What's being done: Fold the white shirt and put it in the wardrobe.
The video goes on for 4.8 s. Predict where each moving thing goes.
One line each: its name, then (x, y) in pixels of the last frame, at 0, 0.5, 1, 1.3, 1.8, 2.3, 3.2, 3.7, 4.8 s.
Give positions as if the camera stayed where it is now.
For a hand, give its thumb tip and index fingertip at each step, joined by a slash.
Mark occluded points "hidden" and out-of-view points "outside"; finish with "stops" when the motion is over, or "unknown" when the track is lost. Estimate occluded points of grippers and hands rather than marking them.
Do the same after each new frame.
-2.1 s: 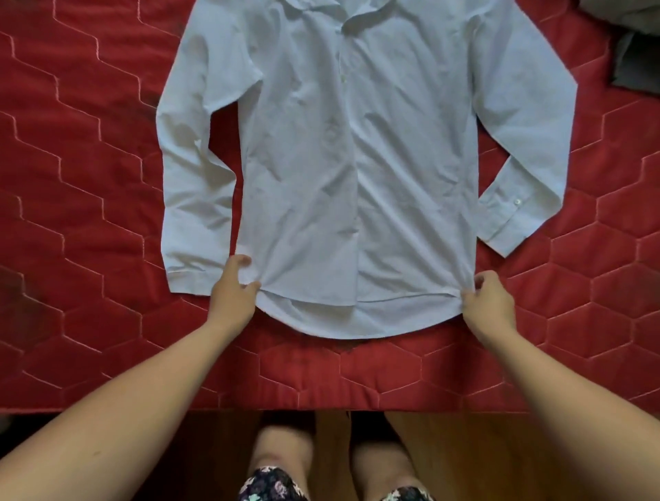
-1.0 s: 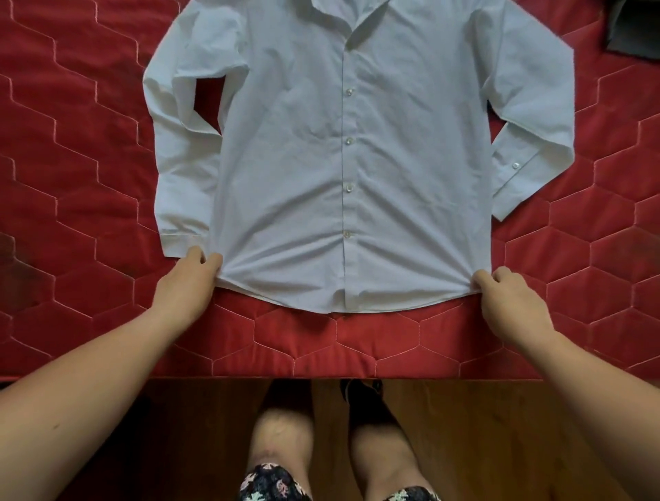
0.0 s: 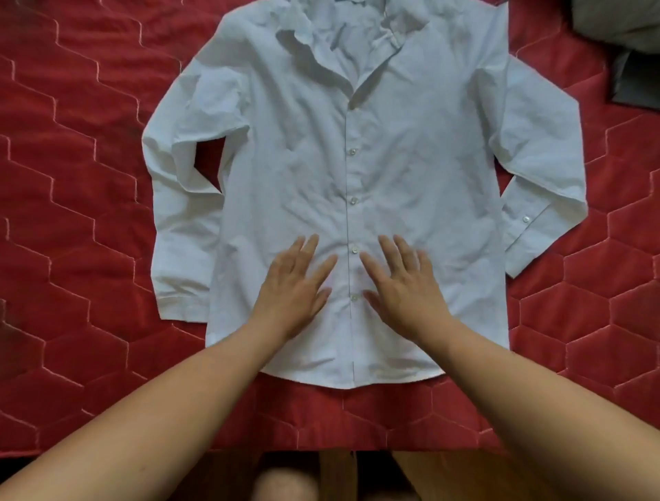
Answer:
white button-up shirt: (354, 191) (354, 191) (354, 174) (352, 173) (352, 164) (353, 174) (398, 168) (377, 175) (349, 189)
left hand: (328, 287)/(328, 254) (323, 151)/(321, 119) (318, 54)/(307, 37) (330, 23)/outside (313, 17)/outside (352, 104)/(344, 65) (574, 139)/(597, 181) (476, 184)/(473, 201) (376, 300)/(367, 307)
right hand: (370, 293)/(371, 257) (379, 157)/(386, 135) (388, 49)/(391, 41) (368, 21)/outside (378, 21)/outside (402, 75)/(419, 42) (588, 186)/(575, 188) (530, 193)/(533, 209) (415, 311)/(419, 311)

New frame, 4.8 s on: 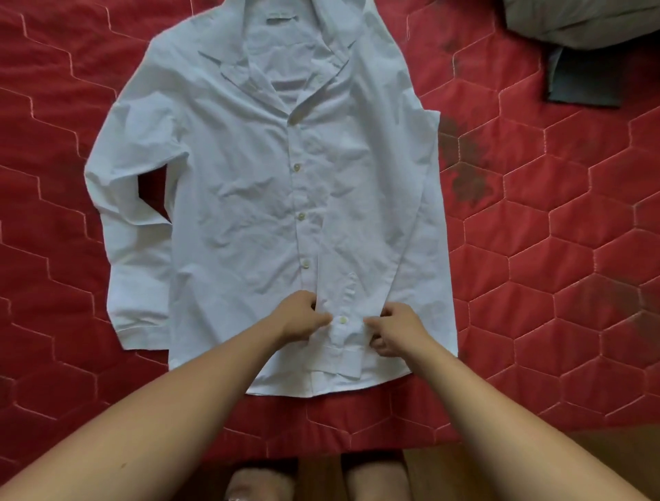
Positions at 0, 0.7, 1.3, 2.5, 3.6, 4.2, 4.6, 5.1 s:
white button-up shirt: (301, 207) (309, 218) (308, 194) (256, 212) (303, 204) (299, 208) (289, 208) (278, 199)
left hand: (329, 318)/(323, 324) (379, 116)/(384, 61) (389, 85)/(386, 37) (180, 314)/(194, 299) (251, 330)/(243, 308) (203, 241)/(188, 227) (180, 166)/(174, 153) (174, 151)/(177, 157)
right hand: (369, 324)/(372, 325) (427, 111)/(417, 113) (377, 142)/(395, 96) (165, 250)/(171, 249) (301, 312)/(295, 310) (302, 328)/(333, 329) (204, 118)/(225, 108) (184, 102)/(199, 117)

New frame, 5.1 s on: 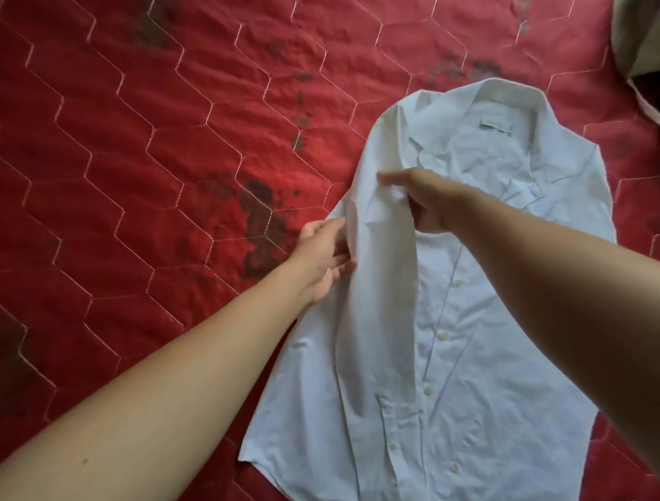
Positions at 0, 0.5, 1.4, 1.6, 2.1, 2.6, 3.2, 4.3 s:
white button-up shirt: (443, 325) (444, 322) (456, 334) (455, 337) (452, 337) (442, 331) (454, 338) (450, 316)
left hand: (345, 223)/(338, 224) (319, 209)/(310, 199) (391, 395)/(357, 356) (372, 386)/(365, 379) (358, 423)/(336, 382) (392, 475)/(412, 413) (427, 313)/(421, 284) (433, 117)/(444, 111)
right hand: (376, 178)/(375, 193) (399, 161)/(386, 195) (404, 416)/(411, 398) (409, 428)/(409, 426) (423, 472)/(424, 451) outside (493, 330)/(502, 302) (569, 163)/(556, 146)

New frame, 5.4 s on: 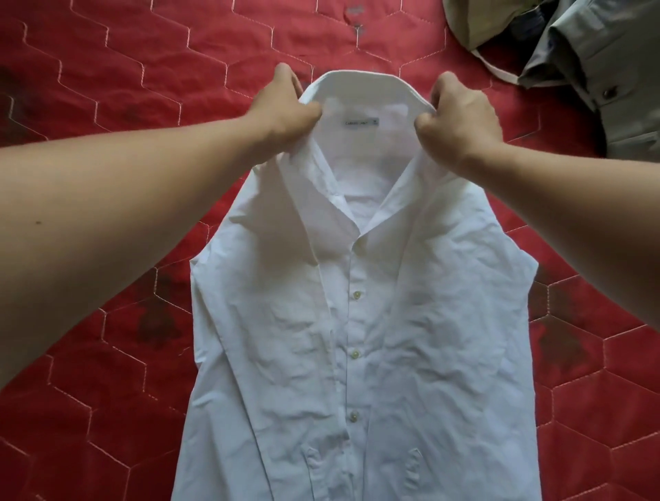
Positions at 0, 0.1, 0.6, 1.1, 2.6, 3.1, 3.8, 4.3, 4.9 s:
white button-up shirt: (357, 336) (358, 337) (358, 358) (356, 358) (358, 343) (357, 361) (359, 285) (358, 274) (355, 368)
left hand: (308, 106)/(298, 94) (307, 126)/(301, 101) (278, 243)/(302, 201) (308, 237)/(324, 200) outside outside (280, 257)/(286, 215) (265, 369)/(281, 364) (319, 312)/(311, 262)
right hand: (433, 113)/(436, 104) (444, 128)/(441, 108) (424, 242)/(411, 203) (394, 246)/(389, 201) outside outside (435, 288)/(438, 258) (438, 375)/(429, 369) (389, 311)/(391, 276)

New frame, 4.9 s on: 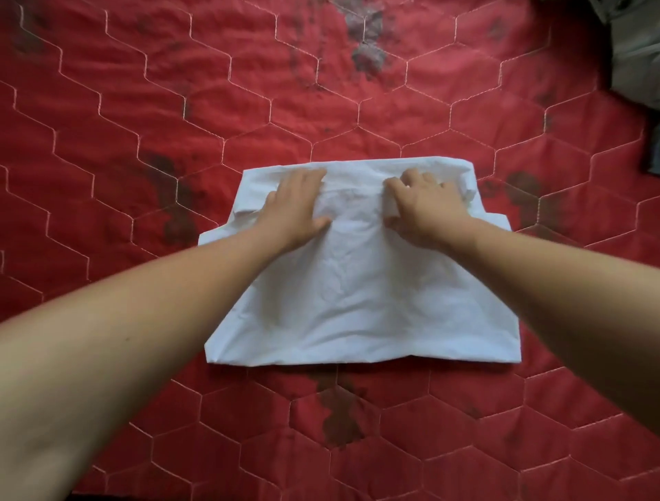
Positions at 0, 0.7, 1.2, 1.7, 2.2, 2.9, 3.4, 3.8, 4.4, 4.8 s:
white button-up shirt: (359, 267) (357, 253) (352, 254) (336, 247) (368, 264) (436, 245) (397, 273) (381, 264) (381, 268) (381, 290)
left hand: (328, 218)/(321, 173) (307, 185)/(303, 144) (334, 230)/(323, 184) (237, 306)/(218, 291) (329, 313)/(335, 271) (412, 306)/(376, 266) (320, 244)/(306, 231) (368, 292)/(352, 248) (322, 276)/(286, 257) (318, 299)/(316, 267)
right hand: (391, 218)/(395, 188) (392, 181)/(393, 138) (357, 233)/(365, 187) (226, 236)/(237, 214) (290, 212)/(280, 161) (467, 209)/(475, 174) (479, 260)/(505, 235) (388, 258)/(383, 212) (443, 218)/(485, 195) (448, 270)/(450, 256)

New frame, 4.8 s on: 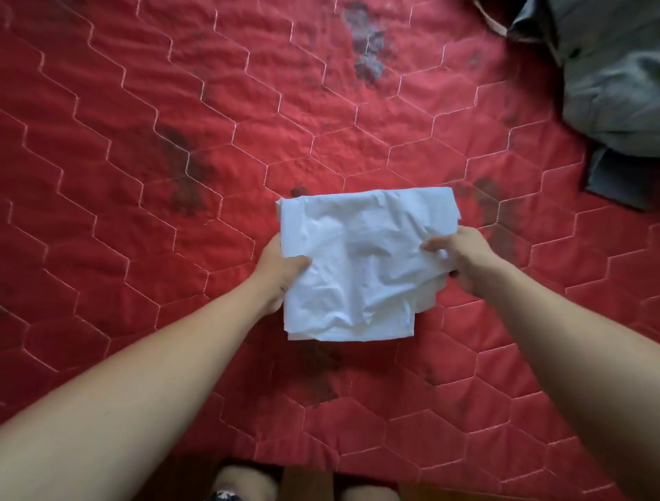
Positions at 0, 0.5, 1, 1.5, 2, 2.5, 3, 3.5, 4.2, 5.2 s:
white button-up shirt: (363, 264) (290, 305) hidden hidden hidden hidden hidden hidden hidden hidden
left hand: (308, 265)/(309, 240) (114, 311)/(106, 184) unknown
right hand: (420, 251)/(424, 239) (523, 252)/(476, 197) unknown

